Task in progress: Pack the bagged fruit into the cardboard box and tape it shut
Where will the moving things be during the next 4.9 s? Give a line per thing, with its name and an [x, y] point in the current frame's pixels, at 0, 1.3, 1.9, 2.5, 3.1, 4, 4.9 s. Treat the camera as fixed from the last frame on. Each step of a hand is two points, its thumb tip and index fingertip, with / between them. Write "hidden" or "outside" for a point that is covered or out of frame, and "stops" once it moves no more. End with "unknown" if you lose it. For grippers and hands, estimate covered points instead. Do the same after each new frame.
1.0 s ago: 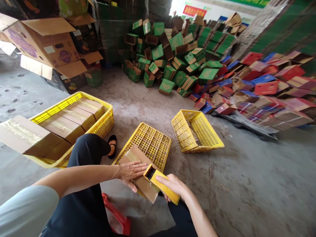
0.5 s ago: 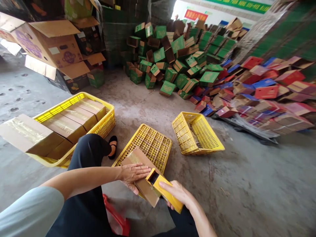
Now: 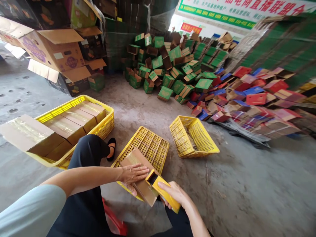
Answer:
yellow tape dispenser: [163, 190] [166, 195] [177, 211] [177, 210] [173, 206] [176, 213] [170, 202]
small brown cardboard box: [140, 176] [141, 176] [143, 175] [144, 175] [143, 174] [143, 176] [146, 165]
left hand: [139, 192]/[150, 174] [142, 194]/[154, 178] [141, 192]/[152, 177] [141, 193]/[154, 178] [145, 202]/[159, 185] [147, 207]/[162, 189] [149, 191]/[160, 182]
right hand: [159, 181]/[162, 194] [163, 186]/[166, 200] [171, 197]/[173, 210] [172, 196]/[175, 213] [168, 194]/[173, 211] [171, 201]/[173, 216] [169, 194]/[168, 205]

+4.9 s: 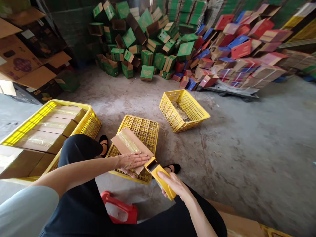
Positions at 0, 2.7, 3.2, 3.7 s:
yellow tape dispenser: [160, 178] hidden hidden [162, 162]

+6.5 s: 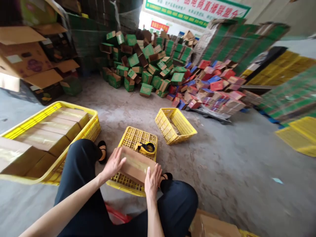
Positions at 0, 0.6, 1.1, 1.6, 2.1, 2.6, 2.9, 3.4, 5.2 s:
right hand: [149, 168]/[154, 164] [133, 169]/[137, 160] [131, 164]/[132, 156] [131, 164]/[134, 155] [137, 165]/[140, 157] unknown

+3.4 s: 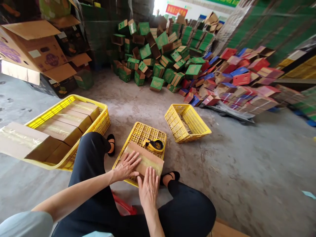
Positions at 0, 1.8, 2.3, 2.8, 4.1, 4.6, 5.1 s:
right hand: [139, 176]/[148, 166] [124, 150]/[128, 143] [145, 165]/[153, 158] [146, 176]/[156, 168] [124, 161]/[127, 151] [135, 161]/[140, 152] [157, 168]/[162, 161]

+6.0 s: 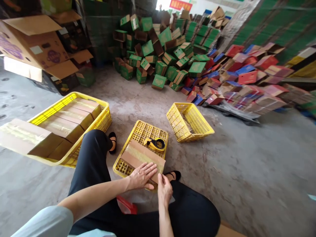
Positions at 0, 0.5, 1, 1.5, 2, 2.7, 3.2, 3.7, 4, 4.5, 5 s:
left hand: [154, 190]/[157, 169] [135, 166]/[133, 151] [126, 142]/[131, 145] [134, 158]/[133, 148] [143, 165]/[137, 149] [146, 172]/[147, 156] [131, 153]/[131, 143] [134, 160]/[133, 147] [137, 169]/[137, 152] [144, 187]/[146, 165] [141, 178]/[143, 162]
right hand: [160, 174]/[159, 174] [152, 175]/[156, 167] [129, 161]/[133, 153] [134, 160]/[134, 150] [151, 170]/[156, 162] [151, 171]/[157, 163] [133, 155]/[137, 148] [145, 162]/[150, 155] [152, 176]/[160, 167] [146, 180]/[153, 170] [141, 174]/[146, 164]

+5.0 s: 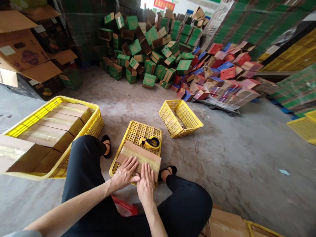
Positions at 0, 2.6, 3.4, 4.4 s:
left hand: [138, 179]/[139, 162] [155, 194]/[159, 173] [152, 189]/[153, 168] [118, 146]/[121, 142]

